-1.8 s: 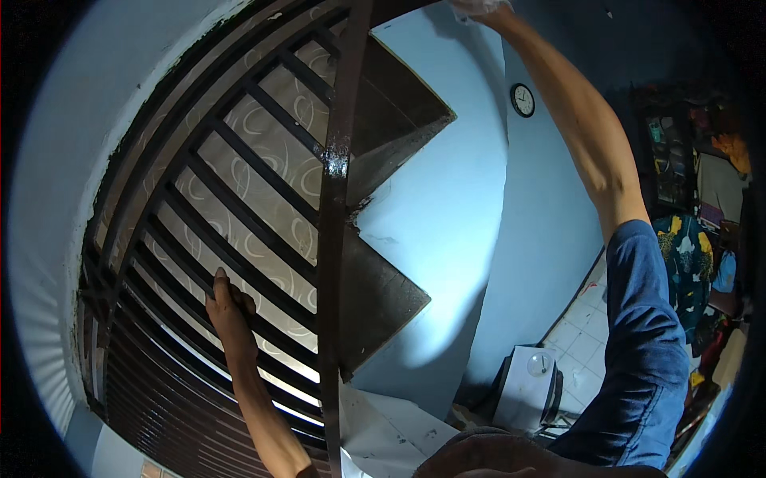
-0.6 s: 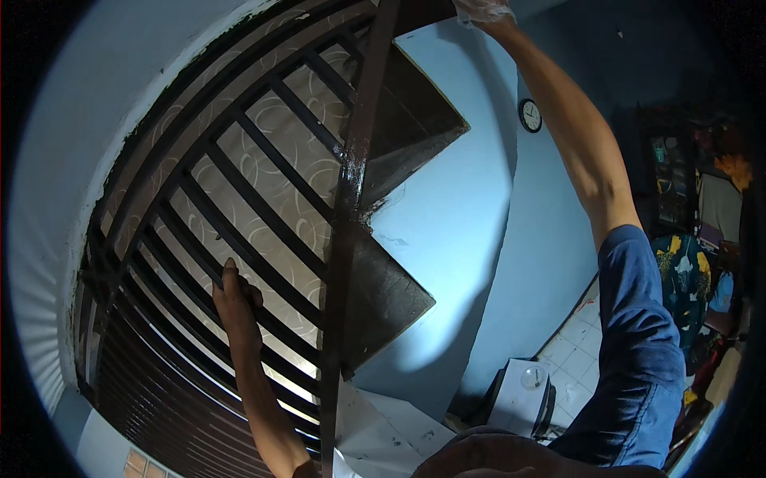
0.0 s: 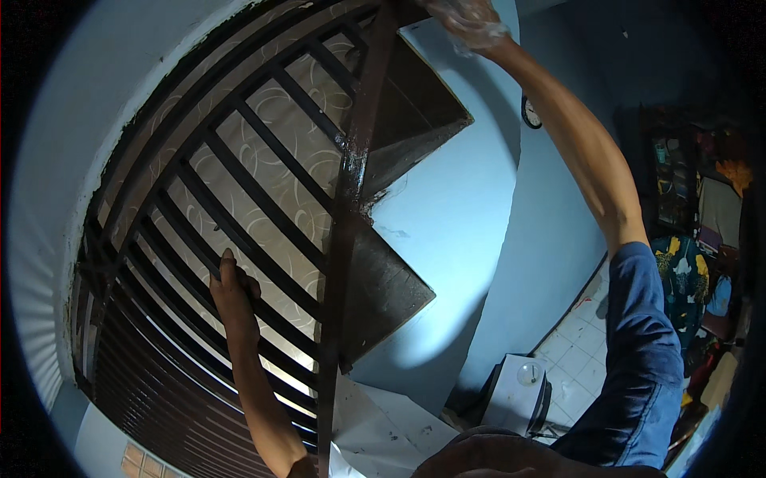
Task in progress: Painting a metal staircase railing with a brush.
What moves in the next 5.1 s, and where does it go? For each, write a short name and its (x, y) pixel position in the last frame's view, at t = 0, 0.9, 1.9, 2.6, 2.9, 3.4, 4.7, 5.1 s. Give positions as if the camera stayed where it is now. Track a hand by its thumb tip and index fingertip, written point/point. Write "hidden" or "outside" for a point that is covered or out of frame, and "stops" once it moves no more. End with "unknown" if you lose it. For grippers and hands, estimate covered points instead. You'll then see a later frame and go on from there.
paintbrush: hidden (420, 4) (377, 15) (369, 9) outside (425, 7) (334, 27) (361, 14)
left hand: (228, 250)/(236, 277) (228, 251)/(236, 271) (226, 260)/(232, 274) (227, 254)/(238, 265) (230, 244)/(246, 252) (233, 240)/(248, 249) (226, 257)/(238, 265) (235, 239)/(249, 251)
right hand: outside outside outside outside outside outside outside/(359, 3) outside

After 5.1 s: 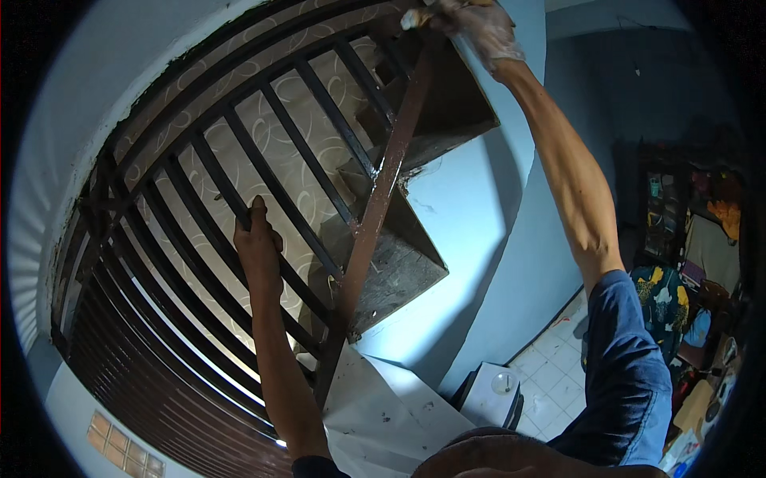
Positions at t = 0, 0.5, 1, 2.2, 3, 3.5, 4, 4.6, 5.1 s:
paintbrush: (414, 18) (418, 46) (450, 47) (431, 11) (426, 11) (459, 22) (465, 24) (453, 62) (415, 96)
left hand: (259, 199)/(269, 214) (251, 207)/(261, 219) (258, 202)/(265, 215) (254, 202)/(262, 219) (256, 204)/(263, 221) (257, 202)/(266, 216) (255, 203)/(266, 212) (256, 199)/(266, 217) (237, 207)/(253, 222)
right hand: (455, 1)/(448, 8) (454, 27)/(452, 31) (473, 35)/(471, 37) (460, 2)/(461, 9) (451, 10)/(454, 17) (476, 15)/(477, 23) (487, 18)/(489, 30) (491, 53)/(490, 55) (434, 82)/(436, 83)

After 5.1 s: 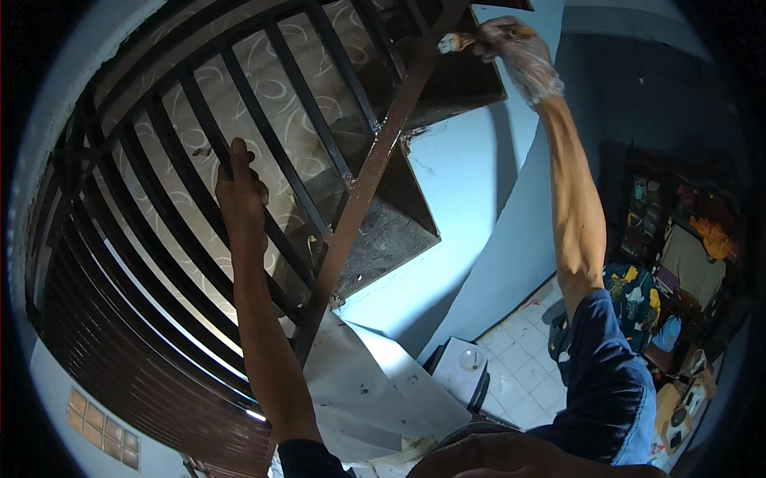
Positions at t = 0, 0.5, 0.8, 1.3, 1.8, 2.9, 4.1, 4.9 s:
paintbrush: (452, 43) (454, 11) outside outside outside outside outside (475, 35)
left hand: (238, 139)/(255, 159) (252, 131)/(270, 150) (250, 128)/(271, 145) (252, 129)/(272, 146) (251, 131)/(270, 147) (254, 132)/(272, 149) (261, 124)/(280, 141) (252, 136)/(270, 143)
right hand: (477, 33)/(477, 34) outside outside outside outside outside outside (509, 19)/(504, 23)

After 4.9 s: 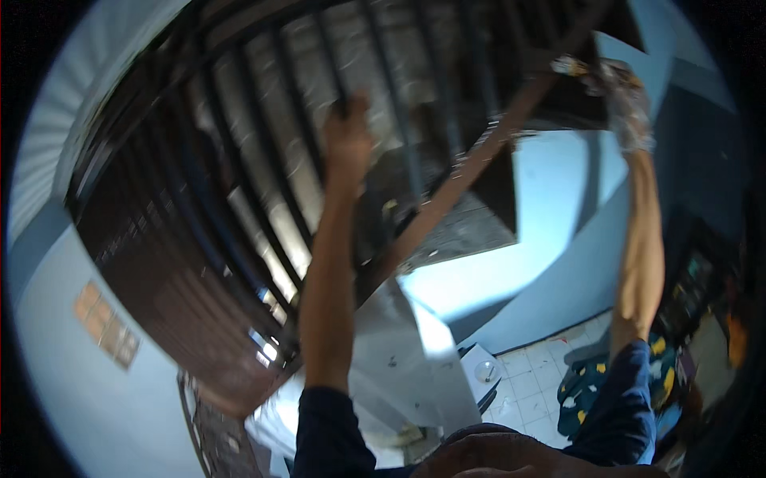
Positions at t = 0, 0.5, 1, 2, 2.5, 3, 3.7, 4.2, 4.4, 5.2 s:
paintbrush: (569, 66) (592, 67) (604, 67) (598, 286) (498, 451) (484, 464) hidden hidden hidden hidden
left hand: (358, 93)/(367, 105) (368, 82)/(374, 105) (380, 82)/(384, 103) (391, 188)/(388, 207) unknown
right hand: (600, 61)/(595, 62) (630, 65)/(622, 67) (647, 66)/(641, 73) (611, 296)/(607, 293) (511, 450)/(510, 448) (493, 462)/(487, 463) (494, 460)/(495, 456) (492, 459)/(494, 457) (496, 476)/(500, 472) (540, 465)/(544, 467)

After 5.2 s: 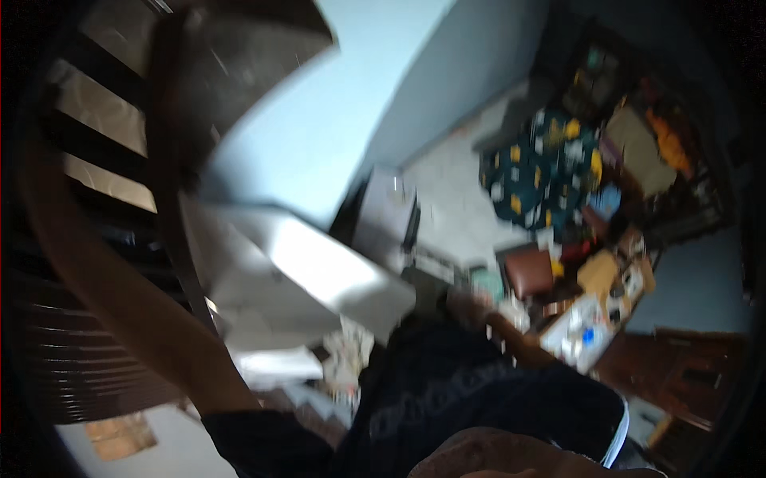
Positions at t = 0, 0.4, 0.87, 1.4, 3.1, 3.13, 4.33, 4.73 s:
paintbrush: hidden hidden (460, 281) (300, 204) (193, 67) (190, 70) hidden hidden
right hand: (502, 289)/(507, 291) (448, 305)/(451, 300) (476, 274)/(477, 271) (368, 204)/(377, 163) (262, 78)/(240, 61) (252, 110)/(236, 96) unknown

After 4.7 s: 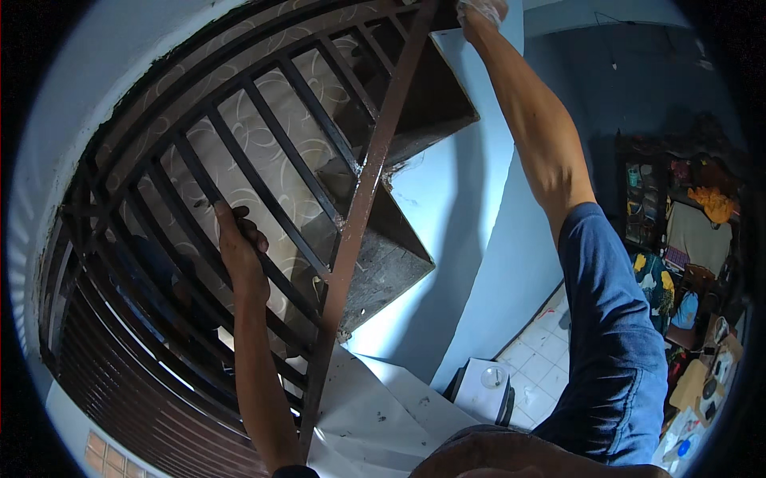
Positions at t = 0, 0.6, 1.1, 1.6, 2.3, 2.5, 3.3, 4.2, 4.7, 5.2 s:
left hand: (220, 203)/(250, 212) (219, 203)/(250, 214) (216, 206)/(249, 213) (217, 206)/(250, 211) (222, 201)/(254, 208) (216, 208)/(249, 215) (216, 207)/(247, 213) (218, 205)/(250, 211) (250, 177)/(283, 186) (225, 198)/(257, 206)
right hand: outside outside outside outside outside outside outside outside outside outside/(476, 4)

